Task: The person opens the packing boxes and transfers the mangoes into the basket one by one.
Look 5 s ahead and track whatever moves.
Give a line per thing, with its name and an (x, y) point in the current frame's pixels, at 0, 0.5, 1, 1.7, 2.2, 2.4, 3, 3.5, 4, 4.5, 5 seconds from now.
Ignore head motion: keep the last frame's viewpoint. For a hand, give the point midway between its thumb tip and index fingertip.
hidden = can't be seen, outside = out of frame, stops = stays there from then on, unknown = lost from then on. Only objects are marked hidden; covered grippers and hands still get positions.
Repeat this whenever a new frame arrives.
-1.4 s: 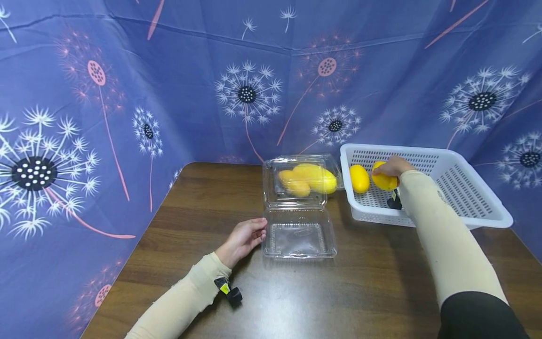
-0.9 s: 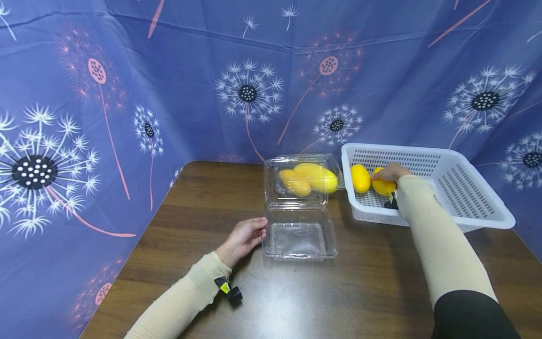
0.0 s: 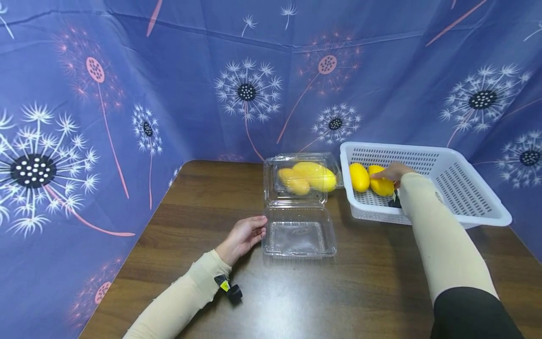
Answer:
right hand: (387, 176) (391, 176) (393, 169) (388, 157) (373, 149) (369, 149) (366, 153) (360, 159) (358, 165) (355, 180) (349, 194)

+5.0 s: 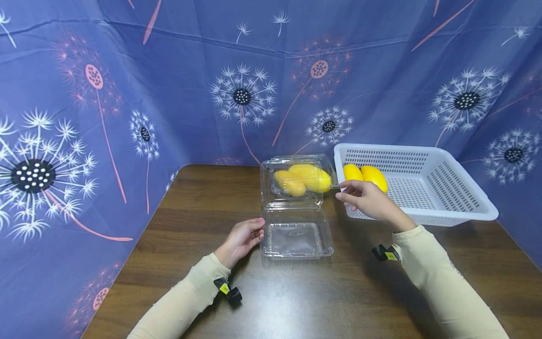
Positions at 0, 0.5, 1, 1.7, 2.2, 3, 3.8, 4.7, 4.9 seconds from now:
empty clear plastic clamshell box: (294, 215) (294, 215) (294, 215) (294, 215) (294, 215) (294, 216) (288, 212) (261, 200) (255, 197)
left hand: (269, 224) (269, 224) (269, 224) (269, 225) (269, 225) (269, 224) (261, 218) (236, 207) (229, 203)
right hand: (343, 193) (338, 203) (333, 211) (331, 222) (332, 225) (332, 227) (324, 224) (297, 209) (290, 206)

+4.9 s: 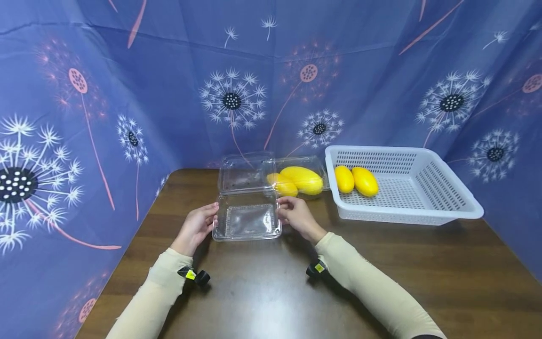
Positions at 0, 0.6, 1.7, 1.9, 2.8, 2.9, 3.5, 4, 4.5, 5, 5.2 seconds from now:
empty clear plastic clamshell box: (247, 201) (229, 203) (216, 203) (216, 204) (212, 203) stops
left hand: (221, 207) (204, 204) (189, 204) (190, 204) (186, 205) (186, 204) (184, 204) (181, 202) (186, 193) (196, 186) (202, 183)
right hand: (282, 208) (261, 206) (243, 209) (242, 209) (241, 209) (240, 209) (240, 208) (245, 208) (250, 206) (256, 201) (257, 199)

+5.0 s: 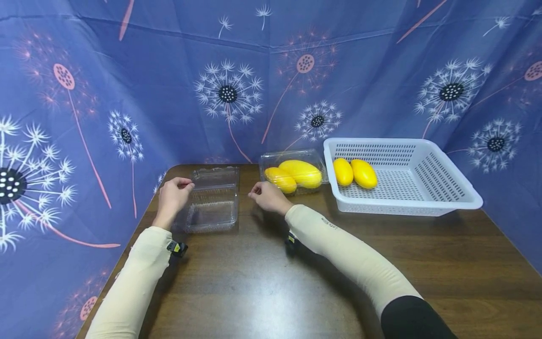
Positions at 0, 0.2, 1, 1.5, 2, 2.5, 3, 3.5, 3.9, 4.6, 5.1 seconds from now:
clear plastic box with two mangoes: (293, 172) (293, 172) (293, 172) (293, 172) (293, 172) (292, 172) (289, 173) (287, 174) (286, 174) (284, 173) (282, 170)
left hand: (193, 182) (199, 179) (226, 167) (247, 165) (261, 168) (267, 169) (266, 172) (264, 173) (262, 173) stops
right hand: (254, 196) (256, 194) (272, 171) (287, 160) (302, 153) (306, 156) (307, 157) (307, 163) (307, 166) (310, 166) (310, 161)

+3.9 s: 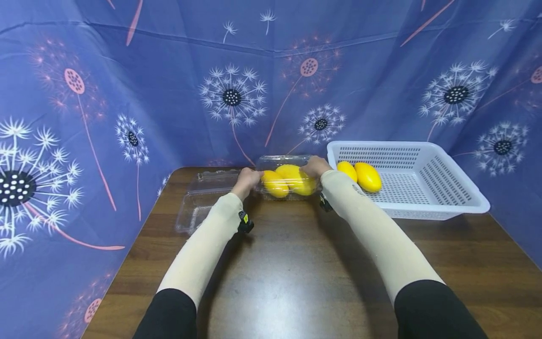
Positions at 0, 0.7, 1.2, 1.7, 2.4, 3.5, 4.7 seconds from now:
clear plastic box with two mangoes: (290, 177) (287, 176) (285, 173) (283, 171) (285, 172) (293, 192) (293, 227)
left hand: (265, 176) (264, 176) (262, 174) (257, 169) (255, 168) (255, 191) (256, 229)
right hand: (310, 169) (313, 169) (314, 164) (315, 158) (320, 157) (335, 179) (335, 219)

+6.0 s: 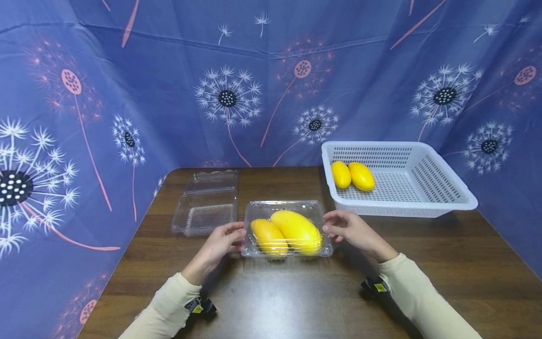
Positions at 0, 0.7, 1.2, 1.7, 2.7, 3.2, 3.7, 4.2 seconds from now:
left hand: (248, 230) (250, 247) (255, 256) (279, 264) (309, 259) (319, 259) (324, 259) (329, 260)
right hand: (329, 226) (334, 243) (335, 252) (333, 257) (328, 257) stops

